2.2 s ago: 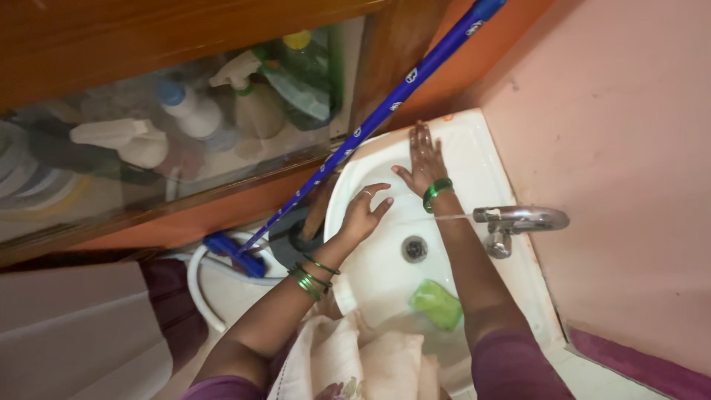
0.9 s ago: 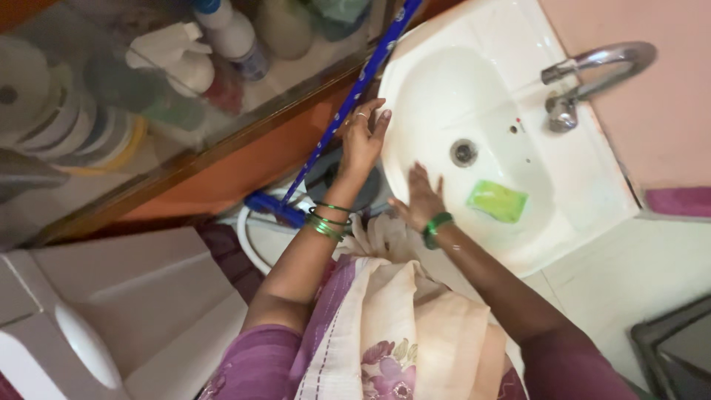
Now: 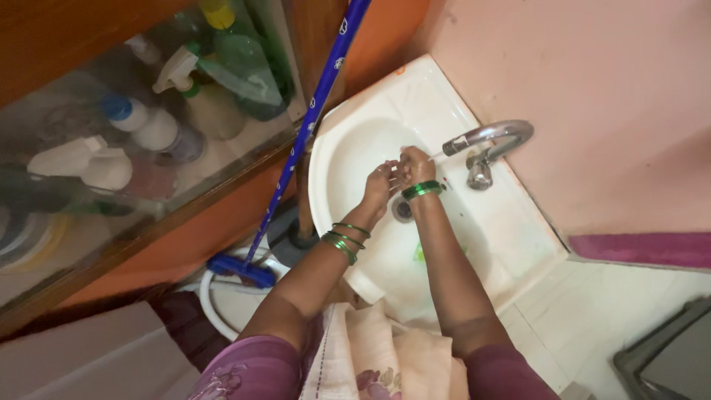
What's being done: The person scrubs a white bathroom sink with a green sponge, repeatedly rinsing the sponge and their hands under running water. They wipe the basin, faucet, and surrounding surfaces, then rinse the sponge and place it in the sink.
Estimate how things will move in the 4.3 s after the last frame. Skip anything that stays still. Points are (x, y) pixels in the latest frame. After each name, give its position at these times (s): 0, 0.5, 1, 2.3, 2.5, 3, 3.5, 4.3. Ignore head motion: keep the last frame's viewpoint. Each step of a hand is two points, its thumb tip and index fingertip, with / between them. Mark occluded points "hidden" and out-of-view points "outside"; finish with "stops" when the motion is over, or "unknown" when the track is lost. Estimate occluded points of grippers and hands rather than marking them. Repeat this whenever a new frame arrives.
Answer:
left hand: (388, 163)/(399, 164) (402, 155)/(413, 152) (408, 137)/(426, 141) (403, 149)/(407, 141) (376, 146)/(373, 129) (341, 170)/(330, 145) (379, 244)/(377, 207) (392, 158)/(401, 156)
right hand: (406, 148)/(408, 156) (423, 161)/(417, 156) (445, 153)/(438, 148) (411, 154)/(400, 147) (379, 138)/(368, 131) (354, 198)/(345, 205) (368, 281)/(373, 254) (440, 169)/(427, 163)

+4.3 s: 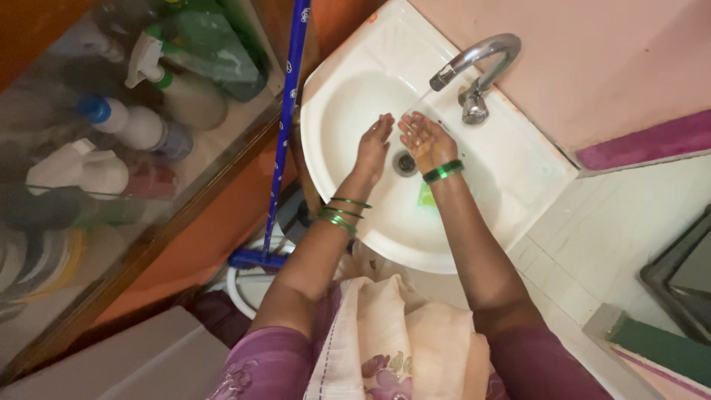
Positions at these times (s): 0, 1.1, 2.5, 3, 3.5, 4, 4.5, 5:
left hand: (380, 119)/(389, 116) (397, 95)/(415, 90) (418, 161)/(422, 146) (383, 174)/(387, 172) (412, 148)/(411, 144) (390, 135)/(389, 128) (378, 114)/(388, 107) (388, 92)/(403, 84)
right hand: (428, 120)/(415, 117) (437, 106)/(430, 99) (414, 152)/(405, 148) (446, 220)/(445, 231) (473, 195)/(502, 179) (433, 159)/(441, 141) (414, 119)/(402, 112) (425, 106)/(417, 94)

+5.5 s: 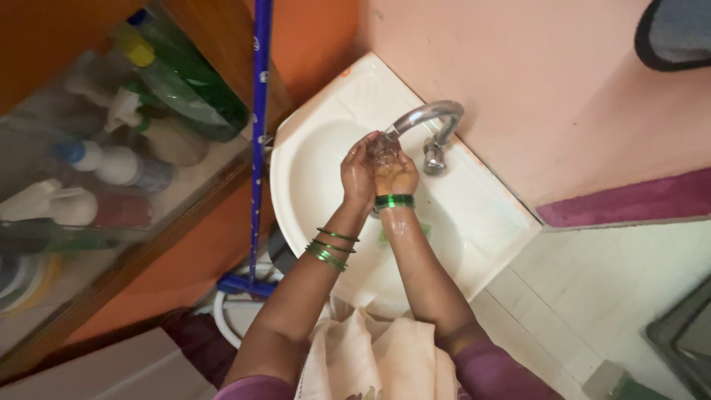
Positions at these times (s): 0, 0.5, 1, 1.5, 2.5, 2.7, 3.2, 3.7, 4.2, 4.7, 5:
chrome tap knob: (433, 162) (433, 162) (433, 162) (433, 162) (417, 172) (422, 169) (419, 154) (414, 156) (420, 173) (418, 165) (425, 163)
left hand: (361, 143)/(376, 135) (436, 178)/(440, 162) (447, 195)/(447, 178) (424, 190)/(420, 179) (329, 232)/(315, 218) (328, 230)/(316, 219) (325, 230)/(315, 219) (325, 229)/(315, 219) (324, 229)/(313, 219) (322, 230)/(311, 221) (339, 216)/(322, 190)
right hand: (402, 154)/(391, 140) (439, 181)/(433, 167) (483, 206)/(476, 204) (431, 263)/(451, 227) (427, 141)/(424, 154) (428, 146)/(429, 150) (423, 157)/(439, 160) (425, 158)/(436, 152) (425, 153)/(427, 155) (410, 160)/(435, 156) (421, 159)/(436, 154)

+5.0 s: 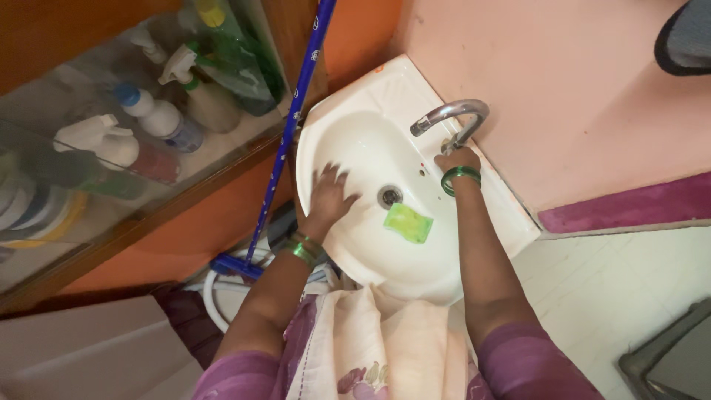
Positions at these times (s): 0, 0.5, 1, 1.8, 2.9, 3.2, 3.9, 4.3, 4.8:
green sponge: (409, 223) (409, 223) (409, 223) (409, 223) (383, 241) (368, 235) (392, 257) (396, 256) (474, 202)
curved chrome faucet spout: (452, 109) (468, 121) (466, 133) (453, 115) stops
left hand: (358, 195)/(347, 170) (450, 140)/(440, 138) (452, 156)/(435, 154) (364, 182)/(351, 164) (336, 204)/(327, 188) (337, 219)/(332, 192) (337, 216)/(341, 194) stops
right hand: (439, 159)/(452, 158) (446, 161)/(452, 156) (453, 155)/(457, 160) (445, 190)/(453, 182) (392, 256)/(379, 241) (365, 251)/(366, 235) (401, 280)/(391, 262) (391, 284)/(390, 264) (438, 224)/(464, 203)

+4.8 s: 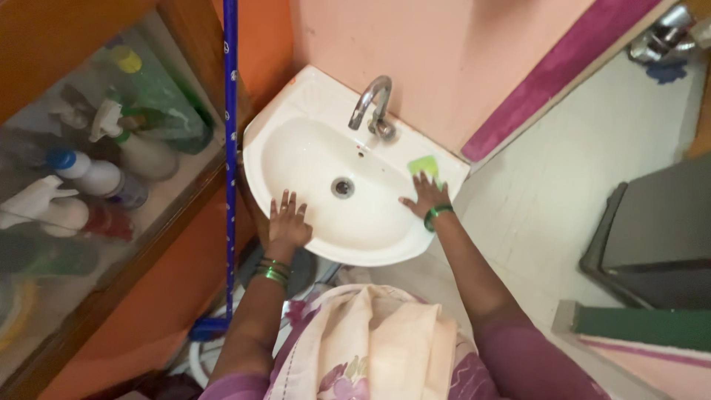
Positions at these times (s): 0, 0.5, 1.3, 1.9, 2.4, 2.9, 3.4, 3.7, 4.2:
green sponge: (423, 170) (389, 150) (421, 156) (383, 150) (367, 116) (332, 97) (279, 143) (336, 104) (341, 101)
left hand: (305, 225)/(302, 203) (306, 229)/(302, 210) (310, 227)/(304, 209) (310, 224)/(303, 203) (307, 218)/(297, 193) (309, 215)/(296, 191) (305, 217)/(290, 184) stops
right hand: (400, 200)/(416, 174) (368, 186)/(381, 154) (400, 192)/(412, 162) (378, 197)/(381, 162) (344, 158)/(366, 122) (322, 130)/(334, 98) (299, 161)/(280, 152) (335, 133)/(334, 106) (324, 142)/(337, 103)

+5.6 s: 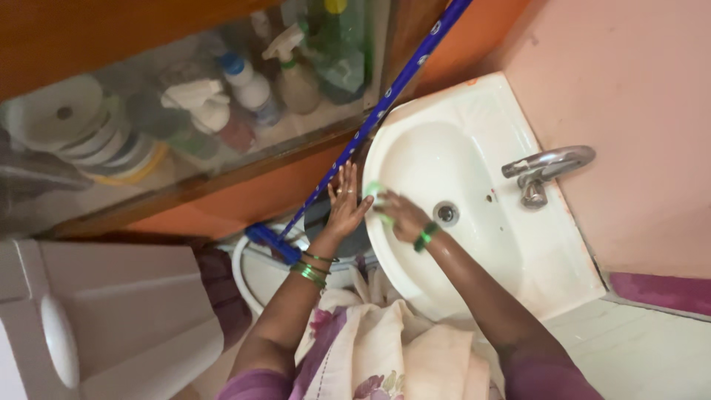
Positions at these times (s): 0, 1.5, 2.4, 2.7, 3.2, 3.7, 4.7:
green sponge: (379, 200) (417, 207) (433, 168) (398, 154) (468, 222) (393, 231) (410, 262)
left hand: (376, 198)/(352, 163) (375, 214)/(374, 173) stops
right hand: (397, 218)/(372, 209) (410, 234)/(407, 208) (419, 191)/(420, 168) (398, 189)/(390, 158) (449, 236)/(457, 231) (403, 260)/(391, 226) (411, 277)/(408, 263)

